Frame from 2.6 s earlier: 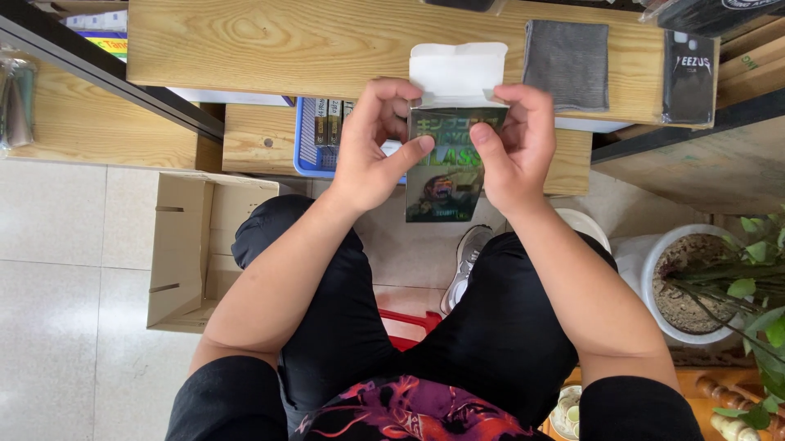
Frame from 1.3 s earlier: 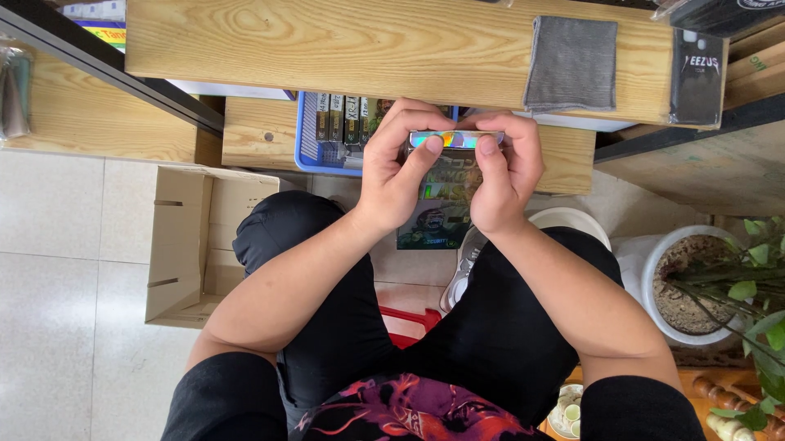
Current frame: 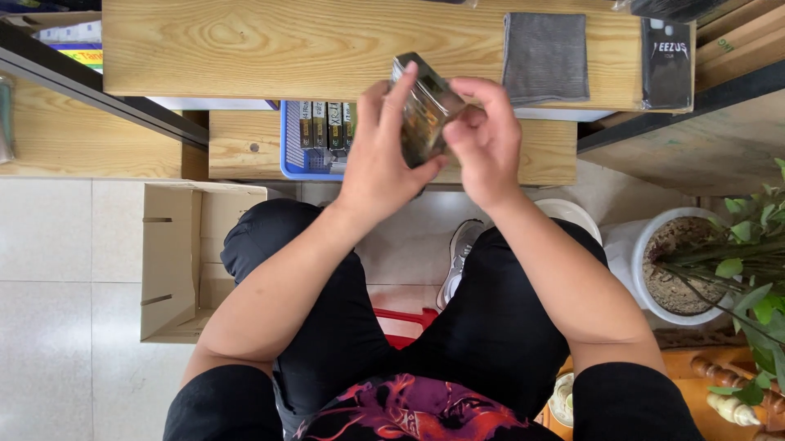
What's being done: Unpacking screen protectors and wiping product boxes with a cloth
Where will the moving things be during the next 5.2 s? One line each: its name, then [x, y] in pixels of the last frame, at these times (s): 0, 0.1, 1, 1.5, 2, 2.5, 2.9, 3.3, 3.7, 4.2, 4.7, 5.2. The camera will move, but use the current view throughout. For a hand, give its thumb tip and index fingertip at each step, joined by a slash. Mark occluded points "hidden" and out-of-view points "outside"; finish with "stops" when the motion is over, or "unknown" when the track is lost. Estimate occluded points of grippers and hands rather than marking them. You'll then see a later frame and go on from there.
holographic screen protector box: [423, 110] [409, 114] [369, 123] [383, 145] [368, 129] [395, 161] [396, 164] [426, 188] [432, 192] [438, 190] [424, 195] [430, 190]
gray cleaning cloth: [546, 56] [546, 56] [554, 73] [490, 122] [370, 195] [396, 171] [394, 172] [462, 150] [468, 149] [483, 136] [464, 171] [468, 151]
left hand: [440, 164]/[408, 68] [432, 155]/[383, 52] [363, 144]/[326, 32] [333, 101]/[370, 52] [311, 81]/[353, 37] [378, 120]/[398, 85] [377, 126]/[399, 84] [437, 207]/[419, 140] [444, 227]/[434, 165] [437, 231]/[437, 167] [445, 222]/[429, 162] [448, 225]/[433, 164]
right hand: [451, 126]/[458, 85] [487, 84]/[483, 53] [556, 99]/[560, 103] [444, 179]/[520, 159] [363, 276]/[349, 213] [384, 251]/[374, 186] [384, 238]/[375, 176] [496, 181]/[448, 126] [500, 184]/[454, 135] [509, 145]/[471, 111] [505, 241]/[447, 177] [494, 207]/[451, 146]

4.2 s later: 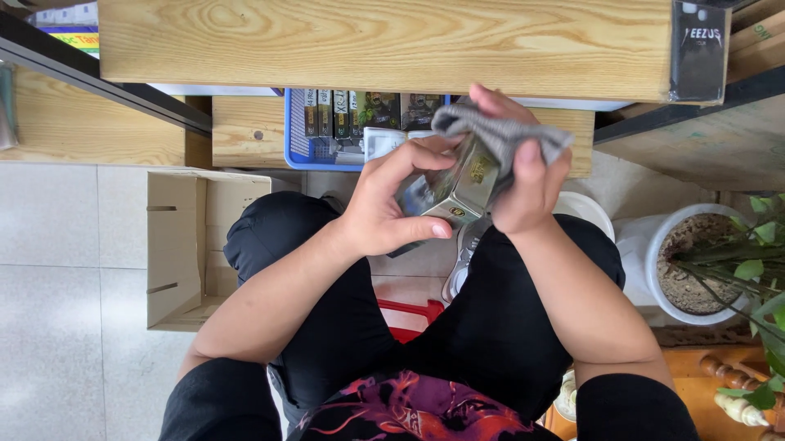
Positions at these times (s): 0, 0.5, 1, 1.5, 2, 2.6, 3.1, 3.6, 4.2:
holographic screen protector box: [449, 190] [434, 196] [440, 190] [456, 182] [378, 130] [451, 231] [389, 125] [377, 140] [393, 170]
gray cleaning cloth: [500, 135] [480, 173] [485, 153] [505, 128] [389, 188] [472, 115] [464, 152] [448, 180] [409, 180]
left hand: [447, 234]/[448, 165] [456, 226]/[440, 160] [459, 228]/[445, 162] [443, 233]/[452, 156] [319, 94]/[362, 46] [455, 184]/[454, 122] [346, 98]/[367, 80] [324, 94]/[375, 44] [368, 133]/[411, 90]
right hand: [528, 145]/[487, 105] [521, 249]/[459, 176] [511, 213]/[465, 143] [534, 125]/[476, 108] [373, 260]/[354, 202] [522, 112]/[488, 76] [493, 124]/[479, 120] [478, 131]/[435, 128] [379, 259]/[384, 187]

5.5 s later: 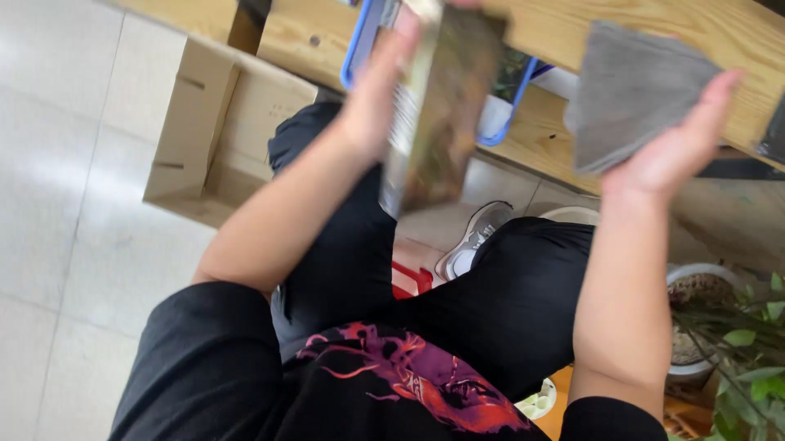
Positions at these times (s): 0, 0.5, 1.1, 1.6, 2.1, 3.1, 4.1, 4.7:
holographic screen protector box: [442, 108] [195, 145] [256, 170] [265, 175] [265, 185] [271, 177] [251, 176] [251, 176]
gray cleaning cloth: [635, 96] [599, 130] [565, 162] [557, 145] [532, 137] [523, 131] [569, 151] [596, 150]
left hand: [399, 29]/[434, 25] [161, 117]/[144, 103] [230, 160]/[248, 140] [237, 152]/[262, 144] [257, 152]/[249, 140] [265, 181]/[243, 167] [287, 192]/[287, 177] [214, 166]/[199, 150]

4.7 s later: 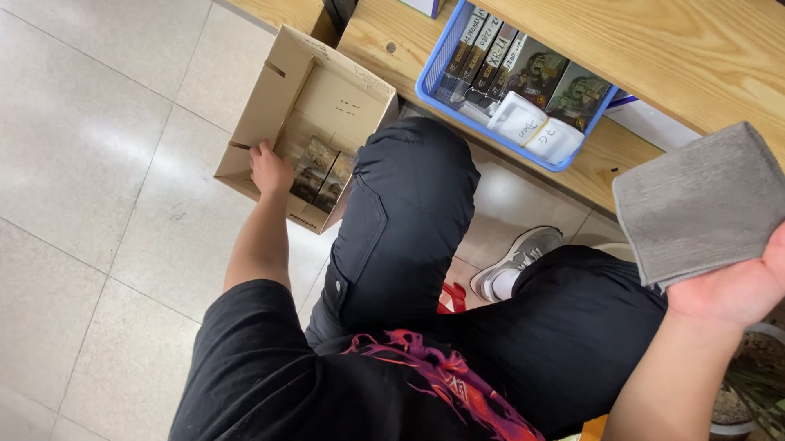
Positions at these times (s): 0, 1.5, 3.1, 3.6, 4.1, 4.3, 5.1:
gray cleaning cloth: [699, 206] hidden hidden hidden [630, 210] [644, 209] [702, 195]
open cardboard carton: [307, 130] [302, 155] [268, 160] [279, 156] [329, 144] [327, 135] [313, 131]
left hand: [280, 163]/[269, 146] [277, 167]/[270, 160] [229, 174]/[191, 145] [223, 187]/[214, 172] [254, 164]/[254, 157] [256, 159]/[253, 148] [291, 200]/[290, 199]

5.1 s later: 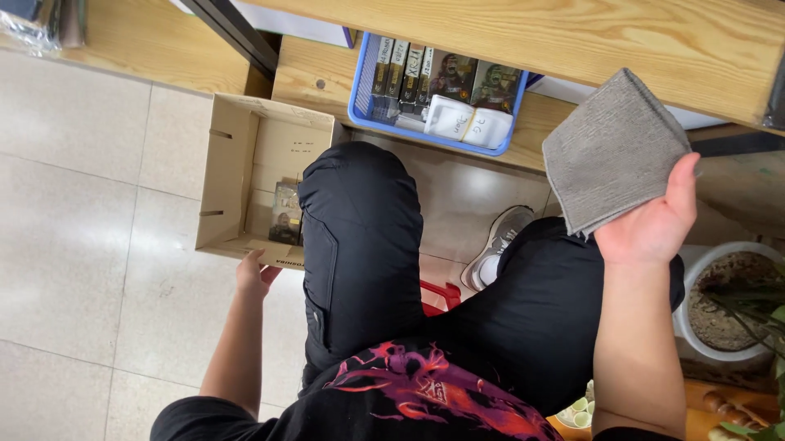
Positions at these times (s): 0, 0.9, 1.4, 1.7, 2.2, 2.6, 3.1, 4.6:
gray cleaning cloth: [613, 149] [580, 59] [555, 59] [552, 60] [555, 79] [555, 90] [543, 82] [631, 73]
holographic screen protector box: [455, 76] hidden hidden hidden hidden hidden hidden [461, 106]
left hand: [262, 253]/[262, 252] [556, 35]/[543, 38] [524, 35]/[504, 42] [520, 33]/[496, 43] [516, 33]/[459, 61] [523, 35]/[494, 65] [500, 6]/[485, 40] [451, 121]/[445, 120]
right hand: [691, 158]/[648, 118] [638, 55]/[650, 25] [612, 69]/[652, 67] [609, 75]/[640, 78] [636, 70]/[662, 76] [643, 79]/[678, 74] [627, 51]/[567, 45] [701, 44]/[662, 44]

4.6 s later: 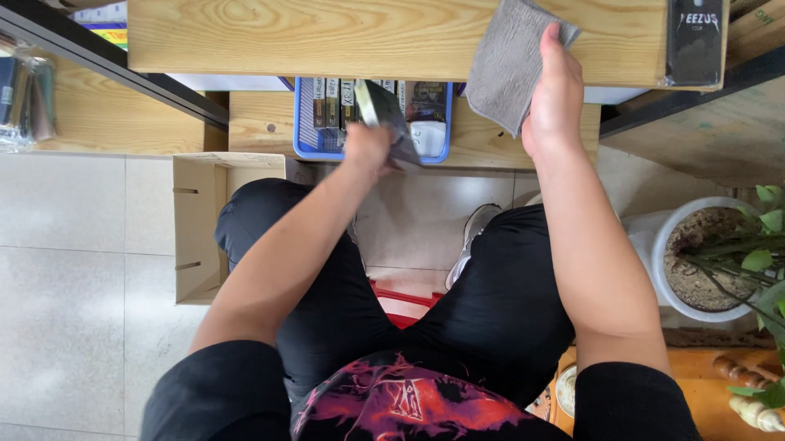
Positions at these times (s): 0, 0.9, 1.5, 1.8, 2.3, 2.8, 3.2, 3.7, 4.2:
gray cleaning cloth: [513, 64] [396, 111] [393, 150] [399, 138] [413, 115] [413, 114] [494, 85] [396, 127] [412, 130]
holographic screen protector box: [386, 123] [395, 72] [390, 92] [401, 103] [413, 123] [410, 126] [416, 128] [400, 108] [410, 130]
left hand: [382, 138]/[378, 137] [356, 99]/[387, 56] [344, 80]/[396, 62] [363, 92]/[414, 85] [382, 108]/[414, 87] [377, 110]/[419, 115] [386, 109]/[424, 115] [357, 91]/[405, 91] [367, 111]/[414, 129]
right hand: [554, 27]/[535, 32] [376, 186]/[374, 125] [360, 228]/[350, 161] [367, 210]/[356, 144] [393, 186]/[396, 115] [396, 160]/[396, 94] [530, 75]/[505, 52] [375, 182]/[366, 115] [377, 194]/[381, 123]

